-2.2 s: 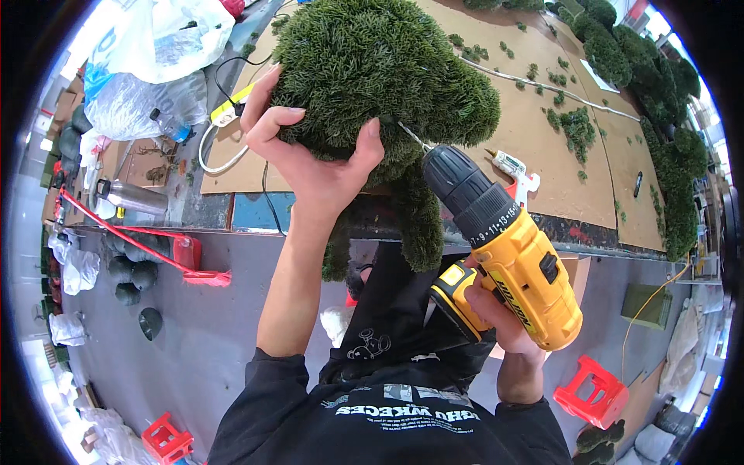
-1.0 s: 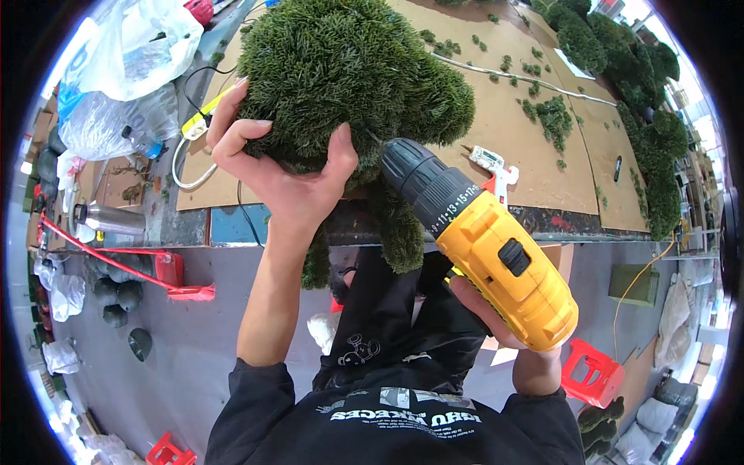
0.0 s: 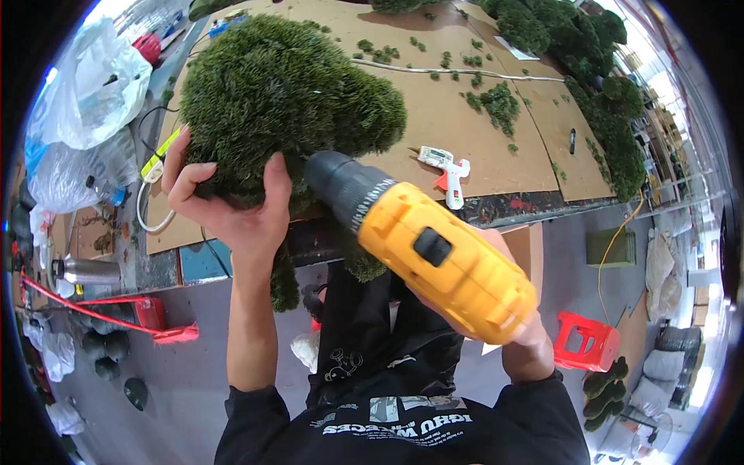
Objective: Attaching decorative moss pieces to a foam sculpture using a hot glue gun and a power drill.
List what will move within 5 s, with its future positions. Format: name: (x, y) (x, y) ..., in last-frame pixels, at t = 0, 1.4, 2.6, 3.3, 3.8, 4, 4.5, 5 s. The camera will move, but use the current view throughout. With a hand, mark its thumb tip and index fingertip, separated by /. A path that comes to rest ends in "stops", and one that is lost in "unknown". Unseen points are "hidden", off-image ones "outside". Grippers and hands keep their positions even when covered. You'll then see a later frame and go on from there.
yellow cordless power drill: (424, 242) (548, 151) (551, 156) stops
green moss-covered animal sculpture: (286, 122) (300, 135) (290, 137) (285, 134) (284, 135) (281, 134) (288, 139) (292, 143)
left hand: (276, 150)/(205, 165) (257, 150)/(195, 164) (267, 149)/(197, 159) (261, 151)/(200, 160) (272, 154)/(200, 159) (273, 155)/(200, 159) (271, 154)/(198, 158) (247, 153)/(187, 168)
right hand: (416, 303)/(414, 242) (524, 147)/(533, 135) (305, 230)/(291, 173) (305, 166)/(306, 153) (306, 157)/(306, 149) (298, 156)/(302, 147) (377, 193)/(378, 187) (497, 309)/(497, 311)

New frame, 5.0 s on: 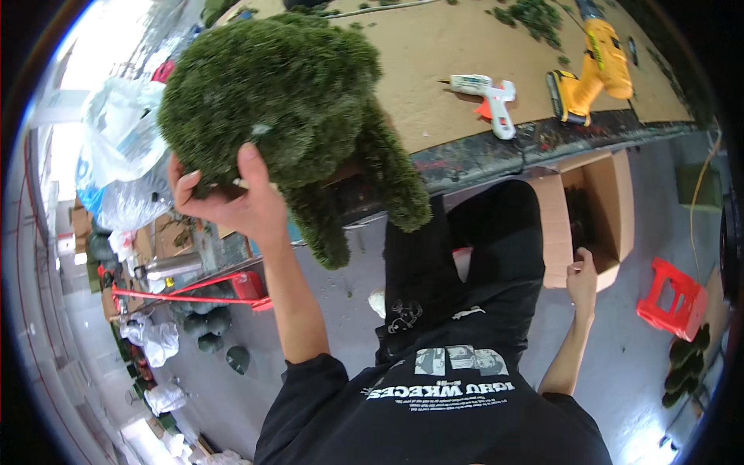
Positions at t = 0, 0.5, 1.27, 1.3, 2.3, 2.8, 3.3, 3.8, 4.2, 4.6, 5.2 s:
white hot glue gun with orange trigger: (491, 96) (491, 96) (491, 96) (491, 96) (491, 96) (491, 96) (491, 96) (491, 96) (491, 96) (494, 93) (494, 139)
green moss-covered animal sculpture: (285, 119) (293, 114) (269, 124) (269, 124) (266, 124) (265, 125) (264, 128) (274, 127) (289, 118) (294, 116) (283, 119)
left hand: (246, 142)/(197, 174) (250, 136)/(204, 165) (264, 136)/(203, 164) (262, 135)/(204, 164) (266, 135)/(205, 162) (270, 131)/(208, 160) (274, 132)/(207, 159) (271, 134)/(211, 164) (246, 139)/(196, 172) (247, 136)/(199, 166) (245, 141)/(200, 172)
right hand: (577, 255)/(578, 257) (521, 119)/(533, 117) (300, 138)/(290, 129) (304, 138)/(292, 129) (282, 115)/(286, 108) (291, 122)/(296, 117) (285, 124)/(291, 113) (483, 154)/(484, 148) (580, 246)/(583, 239) (486, 107)/(511, 109) (467, 185)/(442, 163)

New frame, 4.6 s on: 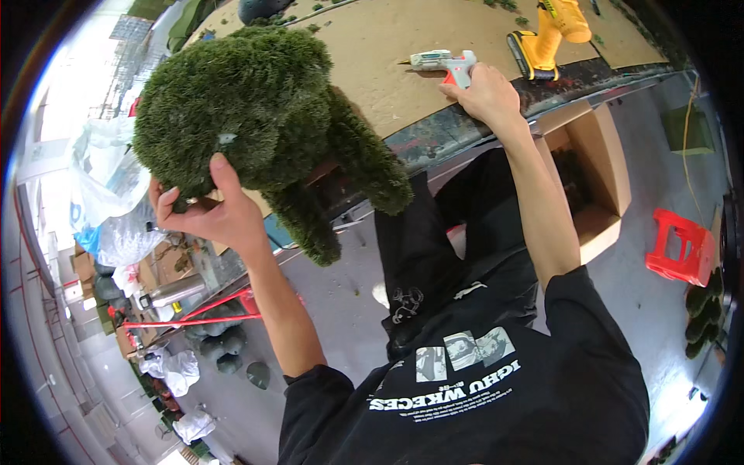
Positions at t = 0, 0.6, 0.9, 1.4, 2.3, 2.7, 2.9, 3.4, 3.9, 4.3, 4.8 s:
white hot glue gun with orange trigger: (451, 65) (441, 103) (344, 136) (318, 146) (320, 147) (321, 147) (320, 148) (339, 145) (480, 66) (473, 66) (473, 66)
small green moss sprig: hidden hidden hidden hidden hidden hidden hidden hidden hidden (159, 270) (357, 225)
left hand: (216, 154)/(177, 190) (215, 159)/(178, 195) (223, 156)/(177, 192) (221, 156)/(179, 192) (220, 156)/(179, 193) (221, 156)/(180, 193) (221, 155)/(181, 193) (224, 155)/(181, 192) (217, 157)/(176, 195) (164, 273)/(156, 263) (361, 234)/(336, 196)
right hand: (447, 81)/(473, 78) (431, 156)/(402, 140) (344, 183)/(329, 171) (315, 177)/(326, 166) (319, 180)/(324, 162) (321, 179)/(327, 159) (320, 179)/(328, 160) (338, 178)/(342, 159) (463, 75)/(470, 83) (479, 103)/(481, 97) (354, 243)/(353, 218)

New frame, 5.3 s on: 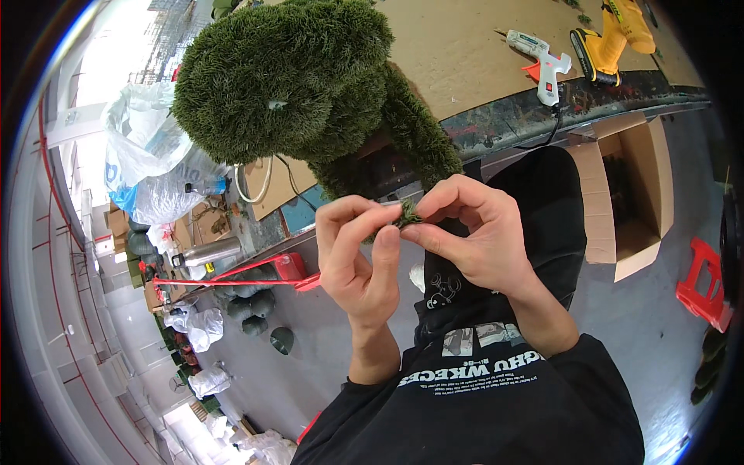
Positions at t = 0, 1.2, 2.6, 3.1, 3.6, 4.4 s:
small green moss sprig: (406, 214) (277, 69) (278, 102) (269, 106) (273, 105) (277, 105)
left hand: (392, 227)/(389, 208) (276, 111)/(226, 112) (280, 117)/(268, 105) (278, 117)/(265, 106) (282, 115)/(268, 106) (284, 111)/(271, 103)
right hand: (409, 233)/(419, 215) (302, 71)/(299, 67) (290, 96)/(302, 91) (280, 96)/(297, 95) (283, 96)/(296, 94) (280, 101)/(303, 87)

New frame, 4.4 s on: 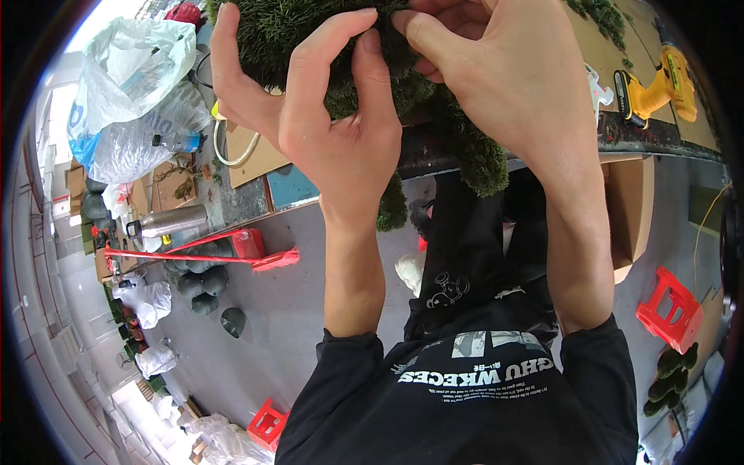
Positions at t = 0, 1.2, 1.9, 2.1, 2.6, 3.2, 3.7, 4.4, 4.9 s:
green moss-covered animal sculpture: (355, 42) (364, 34) (359, 17) (355, 14) (365, 8) (403, 11) stops
left hand: (374, 34)/(377, 13) outside outside outside (337, 3)/outside (384, 23)/outside (360, 24)/outside (340, 18)/outside (349, 27)/outside
right hand: (413, 12)/(431, 15) (407, 5)/(422, 17) (394, 19)/(404, 21) (391, 18)/(400, 21) (402, 19)/(410, 10) (488, 160)/(472, 139) (425, 46)/(425, 24) (385, 32)/(389, 18) (533, 155)/(530, 164)

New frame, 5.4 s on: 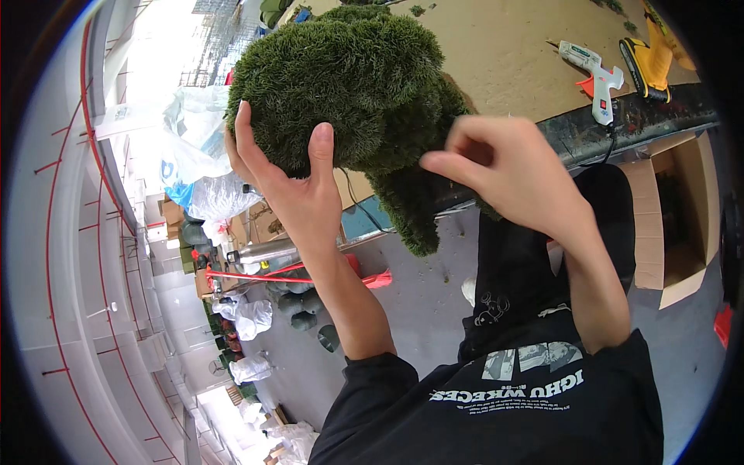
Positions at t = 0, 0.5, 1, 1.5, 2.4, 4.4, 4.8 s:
left hand: (327, 121)/(242, 104) (315, 128)/(242, 108) (315, 130)/(242, 109) (318, 129)/(245, 107) (310, 148)/(244, 129) outside/(114, 460) (232, 99)/(225, 73)
right hand: (433, 163)/(466, 167) (347, 119)/(390, 138) (341, 126)/(387, 142) (351, 124)/(384, 119) (391, 129)/(408, 147) (459, 264)/(468, 274) (474, 226)/(475, 217)

